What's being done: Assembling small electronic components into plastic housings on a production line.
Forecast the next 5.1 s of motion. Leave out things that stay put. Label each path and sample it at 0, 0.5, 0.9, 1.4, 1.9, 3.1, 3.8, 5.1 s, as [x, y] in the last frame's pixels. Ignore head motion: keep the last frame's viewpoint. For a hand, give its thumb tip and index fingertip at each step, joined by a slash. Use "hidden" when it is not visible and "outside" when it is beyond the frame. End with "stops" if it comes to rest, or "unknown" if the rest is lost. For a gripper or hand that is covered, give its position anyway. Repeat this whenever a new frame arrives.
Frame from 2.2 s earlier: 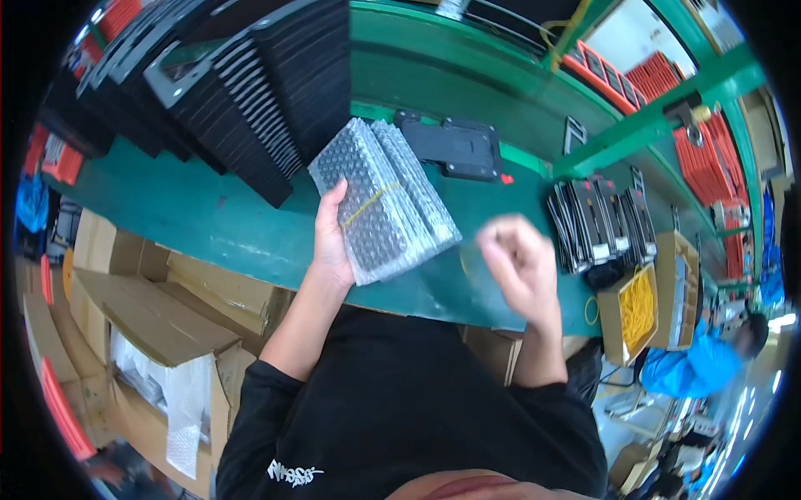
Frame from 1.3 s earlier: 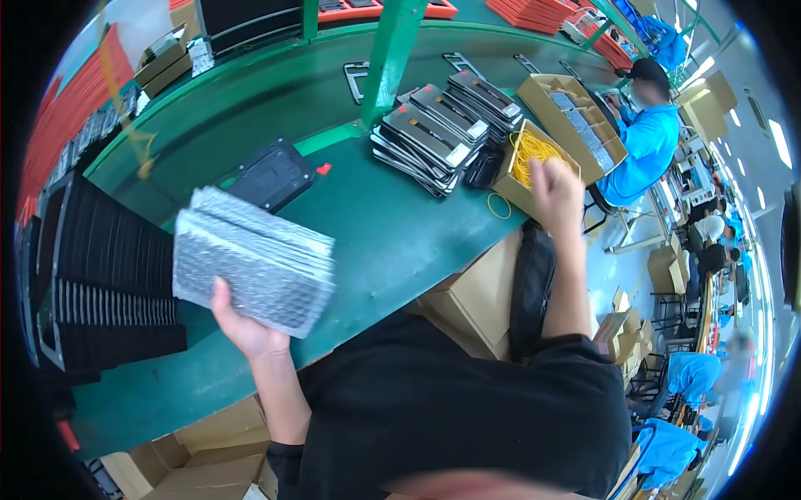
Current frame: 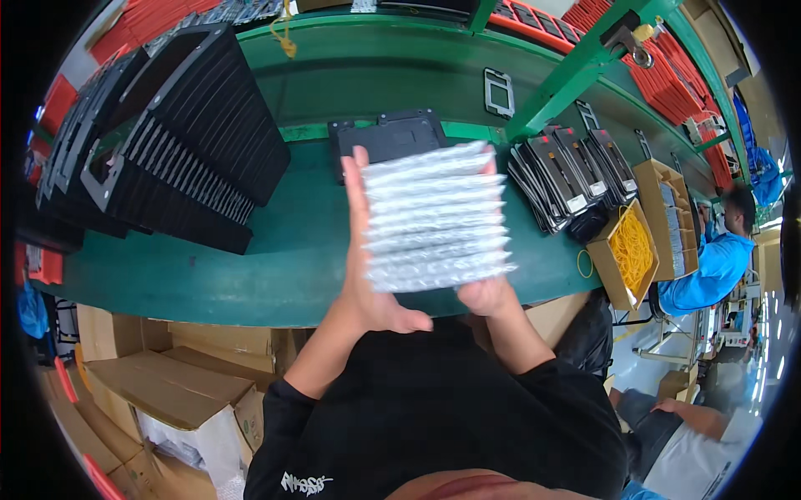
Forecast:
stack of bubble wrap sleeves: [436, 219] [459, 213] [458, 212] [519, 201] [572, 204] [497, 313] [593, 207] outside
stack of phone screens: hidden hidden hidden [395, 258] [417, 255] [439, 228] hidden hidden
left hand: [413, 328]/[328, 163] [495, 373]/[328, 88] [453, 327]/[345, 145] [440, 296]/[392, 210] [446, 288]/[410, 213] [457, 280]/[479, 253] [441, 269]/[441, 224] outside
right hand: [464, 292]/[464, 173] [500, 315]/[508, 143] [454, 300]/[490, 154] [574, 261]/[564, 185] [587, 204]/[552, 154] [532, 292]/[486, 263] [605, 176]/[590, 180] [358, 279]/[364, 281]

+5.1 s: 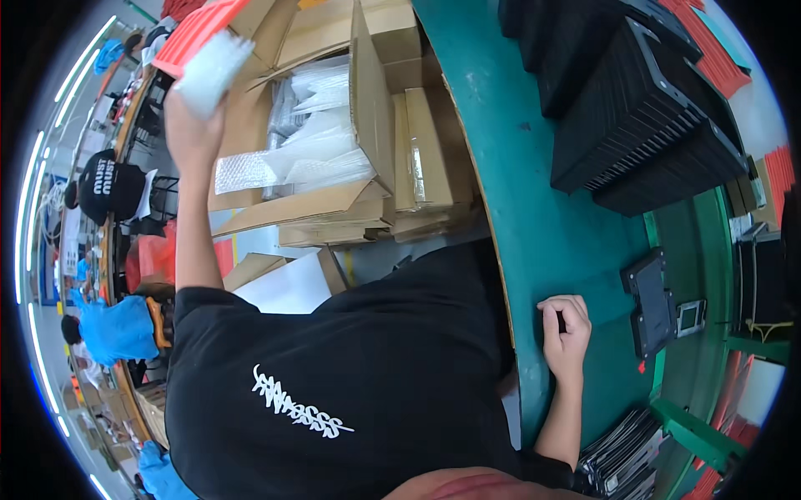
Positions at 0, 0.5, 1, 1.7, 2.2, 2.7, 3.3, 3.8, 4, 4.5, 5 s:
stack of bubble wrap sleeves: [213, 70] [303, 141] [305, 161] [334, 157] [334, 157] hidden hidden hidden hidden hidden hidden
black plastic fixture tray: [651, 302] [651, 302] [651, 302] [651, 302] [649, 300] [637, 305] [630, 308] [624, 308] [624, 299] [627, 323] [627, 327]
silver phone frame: [690, 317] [690, 317] [690, 317] [690, 317] [680, 274] [638, 315] [624, 309] [624, 311] [625, 302] [624, 331] [624, 331]
phone screen panel: hidden hidden hidden hidden hidden hidden hidden hidden hidden [645, 452] [635, 292]
left hand: [224, 93]/[196, 77] [300, 141]/[278, 143] [279, 158]/[272, 153] [458, 247]/[470, 224] [616, 287]/[671, 245] [606, 296]/[667, 261] [597, 300]/[660, 268] [590, 300]/[639, 287] [589, 294]/[627, 287] [603, 296]/[647, 290] [594, 325]/[641, 291]
right hand: [548, 305]/[545, 310] [548, 307]/[546, 313] [537, 305]/[537, 310] [590, 321]/[587, 326] [690, 284]/[692, 281] [649, 337]/[649, 345] [630, 331]/[634, 339] [631, 336]/[635, 344] [631, 326]/[633, 335] [627, 452]/[632, 459] [600, 328]/[622, 328]

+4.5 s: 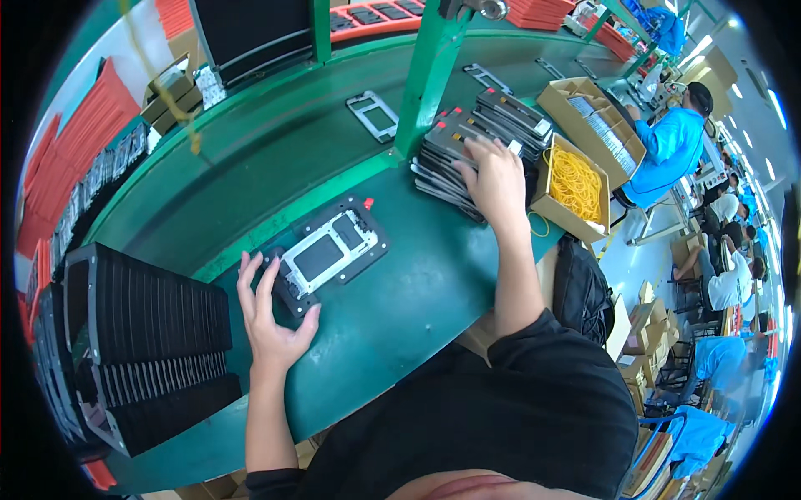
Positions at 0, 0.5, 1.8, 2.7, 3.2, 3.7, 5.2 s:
phone screen panel: [461, 135] [271, 329] [277, 286] [282, 277] [310, 249] [321, 237] [318, 257]
left hand: [308, 307]/[280, 265] [332, 358]/[281, 288] [252, 314]/[289, 266] [291, 310]/[253, 264] [316, 274]/[289, 220] [329, 265]/[298, 212] [302, 296]/[280, 257]
right hand: [467, 161]/[473, 148] [332, 353]/[319, 345] [360, 199]/[355, 185] [363, 201]/[351, 194] [358, 196]/[347, 194] [360, 201]/[347, 196] [366, 239]/[345, 208]

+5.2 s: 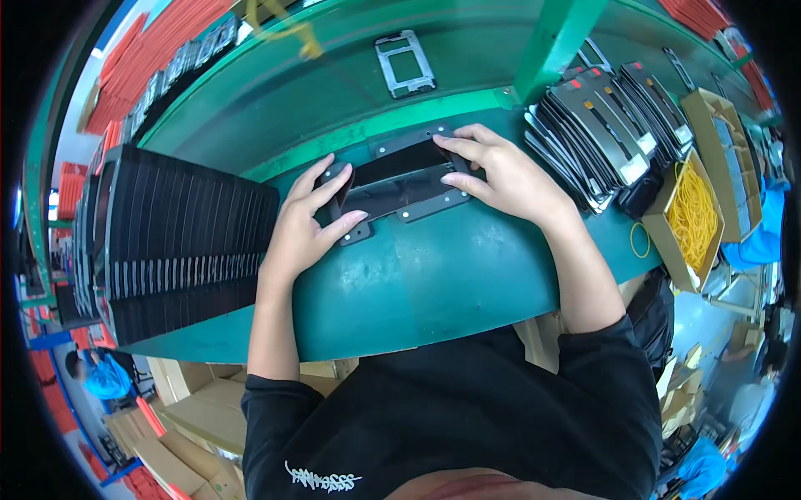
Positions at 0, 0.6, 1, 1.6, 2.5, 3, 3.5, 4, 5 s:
black plastic fixture tray: [396, 184] [398, 182] [382, 186] [386, 177] [325, 241] [96, 296] [104, 293] [104, 293] hidden
black plastic fixture tray: hidden hidden hidden hidden [338, 261] [338, 261] [338, 261] [334, 242] [351, 225]
silver phone frame: [404, 64] [404, 64] [404, 64] [404, 64] [404, 64] [404, 64] [404, 64] [350, 78] [401, 192]
phone screen panel: [396, 180] [398, 177] [377, 183] [381, 173] [325, 233] [97, 289] [100, 294] [100, 294] hidden
thin pick tool on yellow cord: [284, 89] [284, 89] [284, 89] [435, 199] [458, 223] [442, 212] [513, 53] [364, 2] [364, 2]
left hand: [361, 219]/[349, 170] [374, 240]/[361, 187] [371, 237]/[354, 184] [357, 225]/[346, 181] [351, 298]/[320, 232] [114, 311]/[81, 274] [375, 287]/[344, 211] [368, 269]/[343, 191] [374, 267]/[321, 181]
right hand: [451, 180]/[438, 138] [453, 169]/[439, 131] [263, 120]/[259, 92] [377, 227]/[396, 245] [415, 260]/[448, 273] [418, 253]/[443, 269] [443, 60]/[449, 102] [345, 73]/[342, 65] [414, 182]/[423, 174]

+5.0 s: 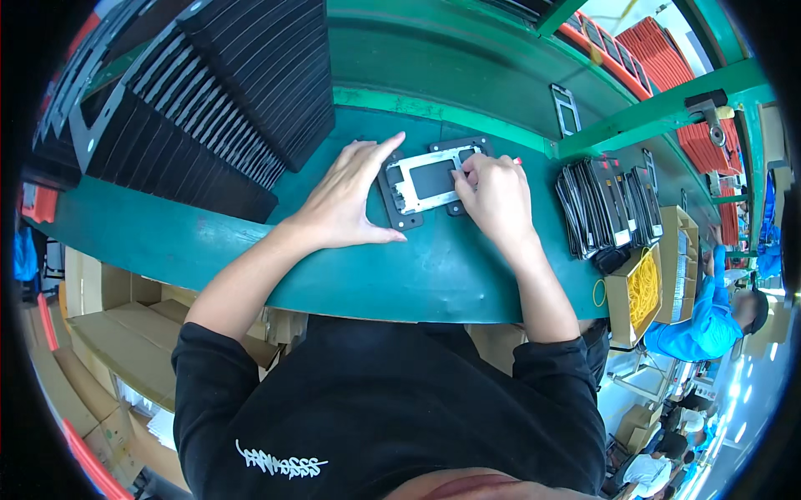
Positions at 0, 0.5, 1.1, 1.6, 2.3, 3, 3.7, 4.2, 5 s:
black plastic fixture tray: [436, 182] [429, 186] [426, 181] [416, 177] stops
silver phone frame: [434, 179] [427, 187] [415, 182] stops
phone screen panel: hidden hidden [605, 178] [483, 176] [455, 251] [423, 153] [439, 141] [438, 166] [449, 159]
left hand: [395, 233]/[399, 132] [383, 236]/[412, 187] [386, 212]/[406, 159] [447, 265]/[448, 175] [446, 282]/[462, 195] [409, 146]/[444, 140] [408, 153]/[428, 140] [423, 193]/[424, 128] [440, 184]/[435, 132]
right hand: [460, 175]/[470, 173] [459, 185]/[475, 180] [592, 176]/[609, 169] [512, 203]/[510, 186] [495, 227]/[484, 197] [507, 155]/[513, 153] [475, 186]/[456, 178] [500, 142]/[491, 145] [486, 156]/[479, 152]

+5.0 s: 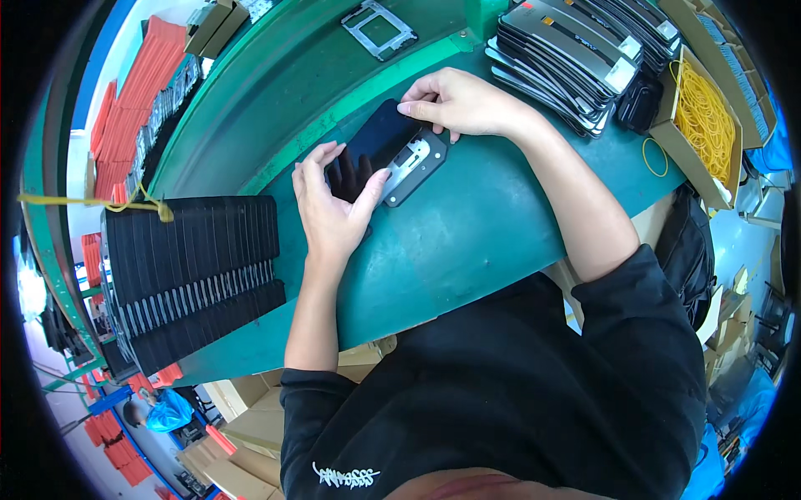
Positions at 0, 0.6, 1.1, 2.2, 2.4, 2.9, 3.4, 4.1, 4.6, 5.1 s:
black plastic fixture tray: [394, 165] [394, 165] [394, 165] [389, 170] [387, 182] [134, 308] [141, 296] [148, 248] [159, 255] [179, 212]
silver phone frame: [378, 30] [378, 30] [378, 30] [378, 30] [378, 30] [378, 30] [378, 30] [378, 30] [285, 96] [329, 42]
phone screen panel: [373, 147] [382, 162] [380, 163] [370, 178] [363, 197] [124, 326] [129, 315] [138, 261] [145, 287] [157, 254]
stack of black fixture trays: [203, 319] [203, 319] [203, 319] [203, 319] [203, 319] [203, 319] [203, 319] [214, 265] [217, 279] [234, 245]
left hand: [382, 176]/[333, 144] [387, 194]/[339, 160] [390, 194]/[338, 162] [373, 241]/[334, 193] [353, 270]/[320, 219] [139, 328]/[108, 322] [141, 323]/[119, 326] [179, 307]/[178, 278] [265, 273]/[208, 329] [299, 260]/[229, 328]
right hand: [403, 113]/[406, 108] [413, 141]/[406, 104] [412, 141]/[407, 104] [421, 142]/[389, 120] [419, 125]/[402, 120] [405, 111]/[407, 126] [402, 123]/[408, 133] [384, 157]/[386, 151] [320, 81]/[314, 75] [342, 25]/[347, 19]

